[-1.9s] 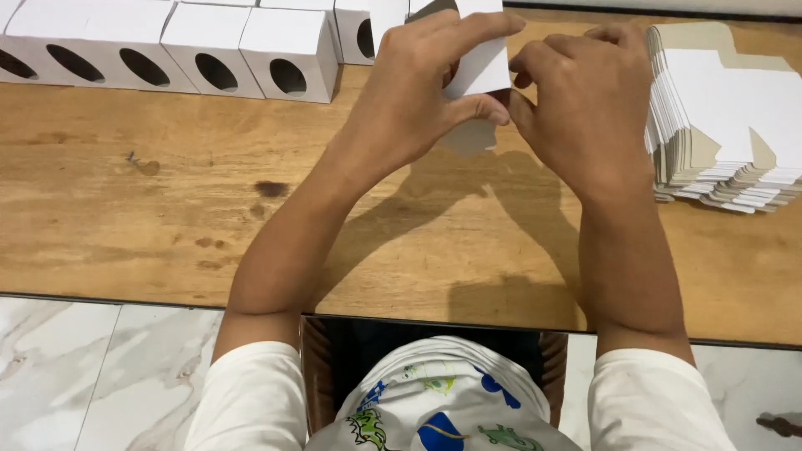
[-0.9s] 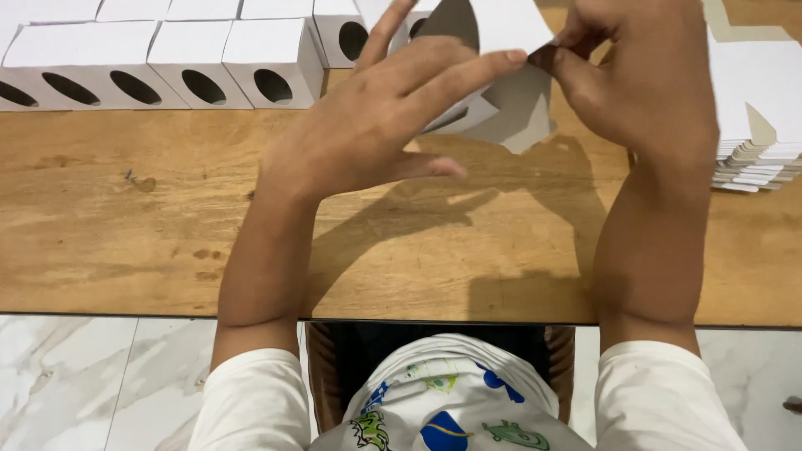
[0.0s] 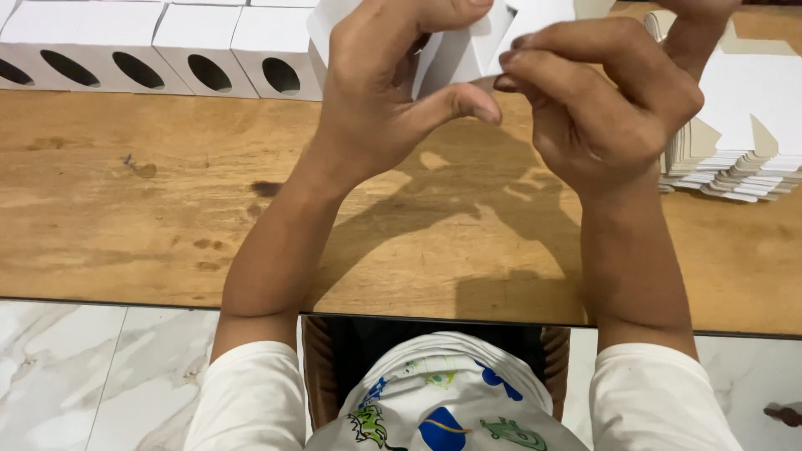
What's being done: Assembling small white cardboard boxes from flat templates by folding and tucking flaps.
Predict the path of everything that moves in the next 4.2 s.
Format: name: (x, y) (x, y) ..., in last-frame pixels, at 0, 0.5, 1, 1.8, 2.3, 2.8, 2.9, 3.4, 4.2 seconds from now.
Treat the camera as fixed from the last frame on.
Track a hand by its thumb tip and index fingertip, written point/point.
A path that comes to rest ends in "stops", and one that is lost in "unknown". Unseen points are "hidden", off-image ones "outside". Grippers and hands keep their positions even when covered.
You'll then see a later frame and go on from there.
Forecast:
white cardboard box with oval window: (445, 44) (449, 41) (435, 39) (437, 36) (426, 30) (422, 34) (418, 36) (422, 37) (485, 57)
left hand: (505, 118)/(477, 15) (498, 115)/(453, 20) (491, 123)/(465, 34) (491, 127)/(482, 46) (479, 126)/(474, 55) (477, 119)/(468, 53) (475, 121)/(464, 56) (470, 121)/(462, 53) (456, 80)/(417, 56)
right hand: (532, 47)/(509, 67) (577, 7)/(544, 35) (563, 28)/(511, 61) (498, 63)/(492, 87) (482, 87)/(484, 79) (467, 77)/(479, 81) (465, 81)/(478, 83) (463, 87)/(476, 83) (702, 84)/(624, 21)

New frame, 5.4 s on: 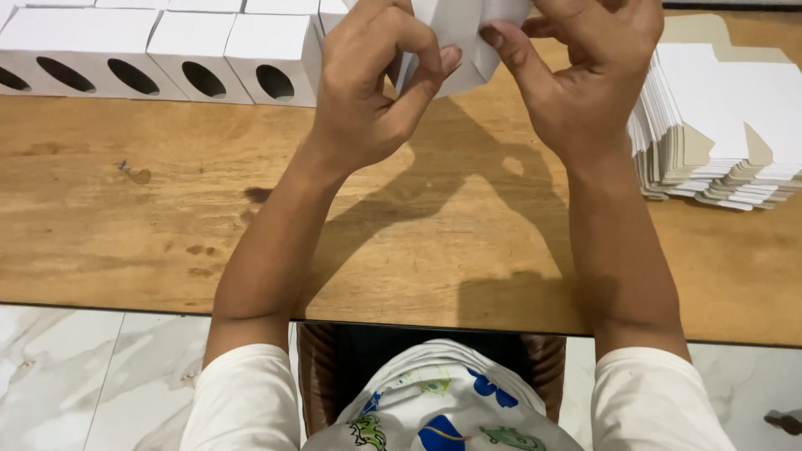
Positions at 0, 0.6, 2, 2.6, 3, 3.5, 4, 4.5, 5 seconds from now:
white cardboard box with oval window: (454, 38) (485, 49) (464, 173) (468, 170) (467, 171) (470, 177) (467, 170) (469, 172) (466, 178)
left hand: (456, 46)/(429, 70) (462, 75)/(415, 70) (472, 198)/(475, 181) (467, 200)/(473, 182) (463, 199)/(470, 176) (461, 196)/(471, 178) (433, 159)/(427, 147) (444, 184)/(425, 138) (465, 227)/(442, 148)
right hand: (491, 20)/outside (590, 32)/outside (483, 193)/(480, 179) (491, 193)/(486, 175) (493, 185)/(487, 184) (492, 182)/(496, 178) (523, 169)/(509, 130) (496, 208)/(519, 133) (475, 203)/(486, 168)

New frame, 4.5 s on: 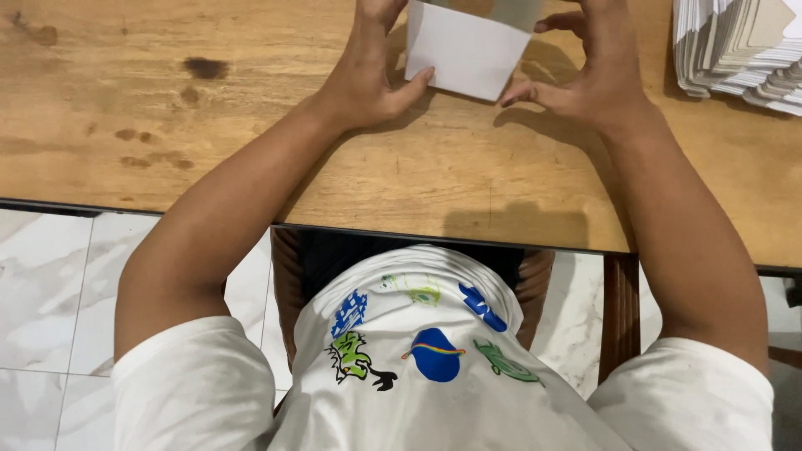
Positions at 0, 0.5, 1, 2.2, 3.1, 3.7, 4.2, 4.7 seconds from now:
white cardboard box with oval window: (466, 48) (462, 51) (468, 59) outside (463, 16) (461, 44) (457, 48) (468, 47)
left hand: (434, 68)/outside (455, 121)/(432, 2) (453, 131)/(447, 19) (464, 71)/outside (452, 94)/outside (431, 121)/(427, 13) (449, 118)/(443, 65) (448, 113)/(454, 71)
right hand: (496, 101)/outside (471, 90)/(489, 34) (504, 90)/(504, 21) (485, 92)/(504, 27) (478, 67)/(490, 8) (493, 84)/(502, 49) (502, 88)/(511, 49) (502, 74)/(505, 50)

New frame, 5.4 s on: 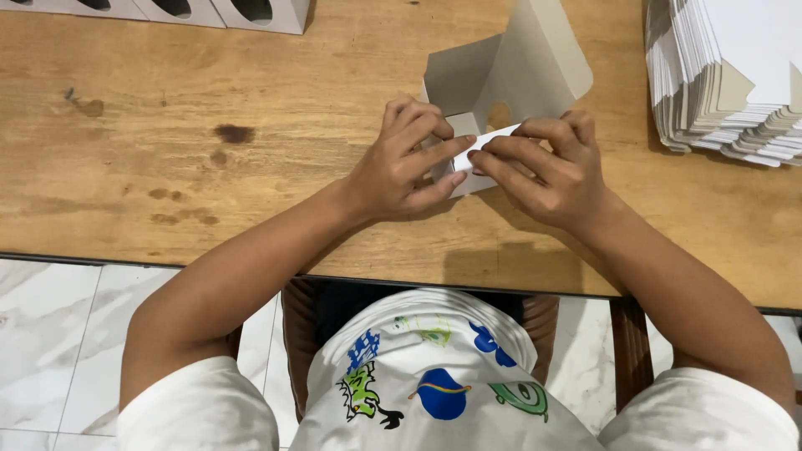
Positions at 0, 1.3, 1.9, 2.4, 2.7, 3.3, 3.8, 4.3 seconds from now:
white cardboard box with oval window: (476, 123) (471, 122) (463, 128) (461, 113) (476, 124) (482, 109) (473, 122) (476, 114)
left hand: (465, 176)/(475, 145) (463, 166)/(456, 158) (382, 79)/(409, 68) (411, 111)/(425, 63) (454, 147)/(438, 91) (447, 94)/(455, 97) (445, 114)/(451, 102) (473, 141)/(446, 129)
right hand: (474, 159)/(471, 157) (492, 133)/(502, 150) (517, 142)/(512, 123) (532, 99)/(531, 70) (492, 165)/(495, 134) (463, 156)/(481, 109) (457, 160)/(472, 113) (492, 126)/(498, 119)

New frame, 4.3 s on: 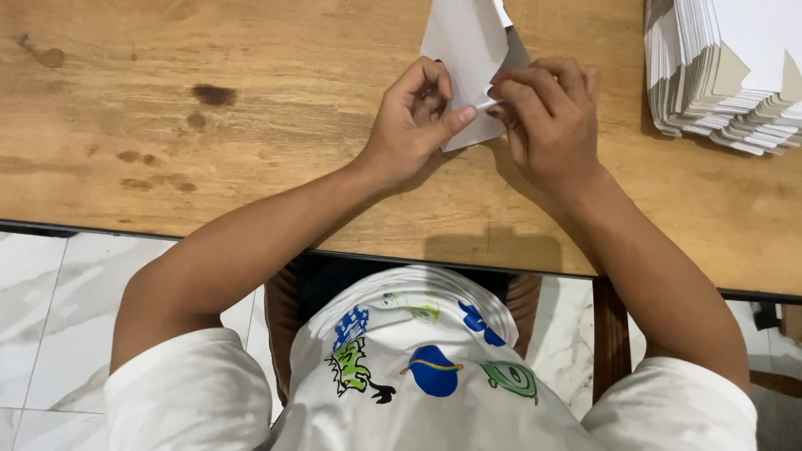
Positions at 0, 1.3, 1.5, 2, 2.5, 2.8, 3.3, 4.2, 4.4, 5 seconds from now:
white cardboard box with oval window: (476, 85) (479, 112) (479, 137) (484, 140) (491, 167) (496, 160) (497, 151) (484, 123) (485, 126) (474, 121)
left hand: (472, 113)/(445, 100) (441, 96)/(458, 56) (440, 90)/(463, 54) (449, 84)/(465, 69) (473, 141)/(488, 126) (464, 142)/(488, 109) (471, 128)/(483, 102) (482, 135)/(476, 125) (479, 118)/(475, 116) (444, 62)/(451, 78)
right hand: (492, 99)/(498, 92) (473, 151)/(488, 106) (517, 138)/(532, 82) (524, 120)/(542, 77) (527, 112)/(516, 98) (550, 112)/(521, 116) (529, 128)/(514, 75) (503, 118)/(496, 113) (512, 110)/(504, 97) (505, 166)/(494, 122)

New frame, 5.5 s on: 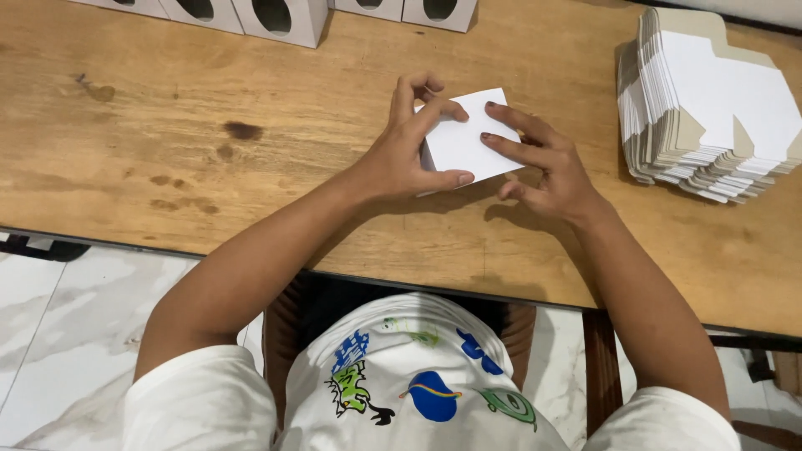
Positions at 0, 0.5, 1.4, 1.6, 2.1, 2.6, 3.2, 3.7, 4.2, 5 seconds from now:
left hand: (473, 180)/(465, 120) (456, 165)/(466, 133) (461, 193)/(486, 127) (463, 190)/(489, 133) (468, 182)/(495, 149) (469, 183)/(490, 159) (453, 164)/(472, 118) (443, 121)/(467, 104) (459, 149)/(462, 131) (468, 150)/(460, 141)
right hand: (501, 184)/(485, 141) (486, 151)/(481, 132) (494, 166)/(490, 157) (498, 166)/(491, 161) (494, 167)/(494, 161) (493, 169)/(495, 161) (537, 131)/(515, 131) (492, 163)/(491, 129) (488, 170)/(494, 131) (501, 149)/(486, 129)

